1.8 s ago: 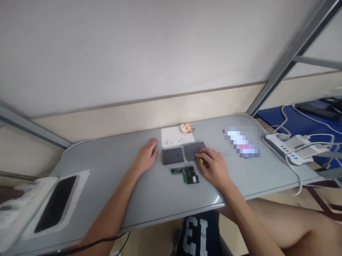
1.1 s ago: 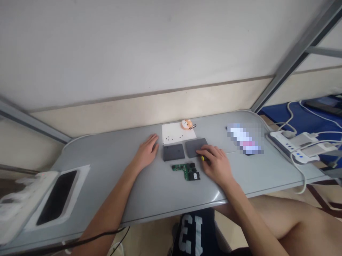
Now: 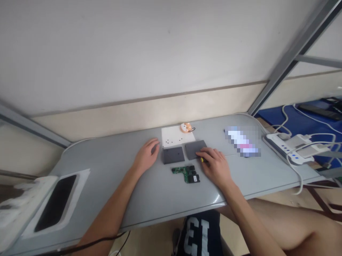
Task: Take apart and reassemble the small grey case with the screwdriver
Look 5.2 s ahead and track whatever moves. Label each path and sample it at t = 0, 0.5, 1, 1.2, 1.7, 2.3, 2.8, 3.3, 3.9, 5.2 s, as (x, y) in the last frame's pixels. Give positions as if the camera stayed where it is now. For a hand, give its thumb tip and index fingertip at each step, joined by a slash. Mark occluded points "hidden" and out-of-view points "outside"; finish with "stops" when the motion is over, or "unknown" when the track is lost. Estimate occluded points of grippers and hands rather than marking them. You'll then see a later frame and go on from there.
black and yellow screwdriver: (204, 161) (205, 161) (206, 172) (202, 183) (201, 181) (187, 157) (187, 159) (186, 159) (194, 131) (188, 138)
green circuit board: (188, 174) (188, 174) (188, 174) (188, 174) (189, 174) (176, 152) (176, 154) stops
dark grey case base: (173, 155) (174, 156) (174, 156) (174, 155) (174, 156) (174, 159) (174, 160) (174, 160) (178, 161) (177, 161)
left hand: (158, 146)/(161, 143) (163, 152)/(167, 152) (164, 153)/(167, 150) (166, 158)/(168, 148) (168, 165)/(170, 152) (166, 167)/(168, 145) (166, 167)/(169, 147) (171, 166)/(174, 149) (176, 163)/(180, 158) (169, 153)/(170, 151)
right hand: (205, 160)/(197, 155) (206, 161)/(198, 155) (203, 171)/(196, 168) (195, 183)/(190, 173) (193, 183)/(190, 173) (182, 158)/(179, 154) (182, 160)/(179, 155) (182, 160)/(180, 156) (198, 117)/(190, 126) (193, 124)/(186, 136)

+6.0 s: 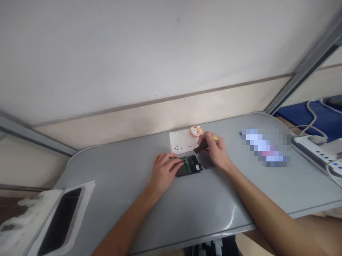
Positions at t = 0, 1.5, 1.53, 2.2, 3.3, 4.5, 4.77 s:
black and yellow screwdriver: (203, 146) (204, 145) (204, 144) (200, 145) (207, 140) (208, 140) (201, 144)
left hand: (182, 162)/(181, 162) (190, 170)/(191, 164) stops
right hand: (207, 132)/(200, 145) (198, 140)/(200, 144) (198, 140)/(200, 144) (195, 141)/(195, 146) (210, 127)/(200, 133) (206, 129)/(208, 139) (207, 129)/(202, 135)

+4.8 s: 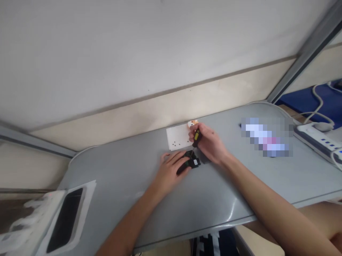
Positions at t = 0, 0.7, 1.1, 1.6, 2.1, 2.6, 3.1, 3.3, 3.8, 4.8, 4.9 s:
black and yellow screwdriver: (196, 139) (201, 134) (205, 135) (202, 133) (198, 136) (207, 130) (200, 136) (197, 138) (196, 135) (192, 140) (193, 139)
left hand: (189, 167)/(190, 160) (188, 166)/(189, 160) (189, 166)/(190, 160) (188, 166)/(189, 160) (188, 167)/(190, 160) (188, 168)/(191, 161) (177, 155)/(176, 150) (176, 155)/(177, 155) (177, 155)/(177, 155) (172, 155)/(177, 157) (173, 155)/(177, 157)
right hand: (201, 123)/(197, 130) (203, 121)/(198, 131) (202, 121)/(200, 131) (205, 120)/(197, 129) (195, 129)/(194, 134) (206, 118)/(207, 129) (200, 122)/(199, 133) (196, 125)/(197, 137) (197, 124)/(197, 132) (189, 135)/(192, 137) (189, 135)/(192, 137)

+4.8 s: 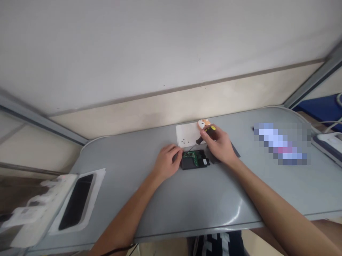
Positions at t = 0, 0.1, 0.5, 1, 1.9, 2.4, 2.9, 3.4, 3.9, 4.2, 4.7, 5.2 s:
black and yellow screwdriver: (204, 137) (204, 137) (204, 137) (204, 136) (187, 135) (190, 139) (194, 137) stops
right hand: (201, 132)/(203, 135) (201, 132)/(203, 135) (202, 131)/(203, 134) (202, 130)/(203, 134) (179, 134)/(182, 135) (193, 124)/(188, 130) (200, 119)/(192, 128) (196, 122)/(197, 133) (198, 119)/(196, 131) (196, 123)/(192, 134) (192, 126)/(196, 132) (194, 123)/(193, 130)

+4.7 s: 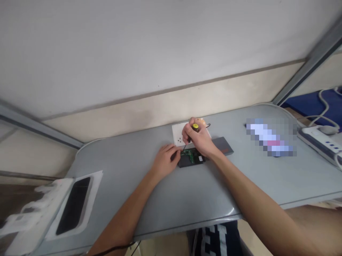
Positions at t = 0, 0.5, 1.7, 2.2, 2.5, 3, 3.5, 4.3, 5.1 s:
right hand: (187, 124)/(190, 130) (188, 122)/(188, 128) (188, 121)/(183, 130) (184, 126)/(188, 128) (193, 117)/(186, 124) (185, 125)/(187, 131) (184, 126)/(188, 130) (187, 122)/(192, 127) (188, 120)/(189, 127)

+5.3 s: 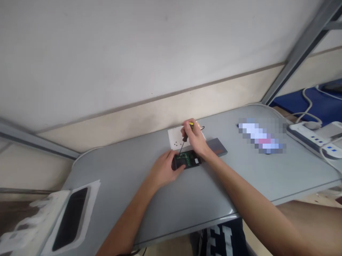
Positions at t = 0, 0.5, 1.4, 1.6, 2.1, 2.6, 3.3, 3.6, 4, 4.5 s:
black and yellow screwdriver: (186, 136) (231, 117) (215, 160) (208, 162) (206, 159) (212, 129) (200, 137) (201, 137) (202, 139) (201, 140)
grey case cover: (215, 148) (215, 148) (202, 159) (195, 161) (193, 161) (195, 159) (189, 156) (190, 155) (189, 152) (190, 152)
left hand: (183, 165)/(181, 157) (183, 175)/(181, 155) (190, 175)/(186, 153) (190, 174)/(186, 151) (191, 176)/(187, 151) (191, 173)/(187, 157) (182, 160)/(182, 157) (183, 163)/(181, 155) (182, 160)/(177, 151) (180, 159)/(178, 157)
right hand: (183, 124)/(186, 129) (217, 119)/(214, 114) (210, 166)/(200, 156) (204, 168)/(195, 157) (200, 168)/(194, 161) (225, 113)/(210, 121) (205, 126)/(199, 136) (205, 127)/(200, 137) (208, 125)/(203, 136) (206, 127)/(201, 138)

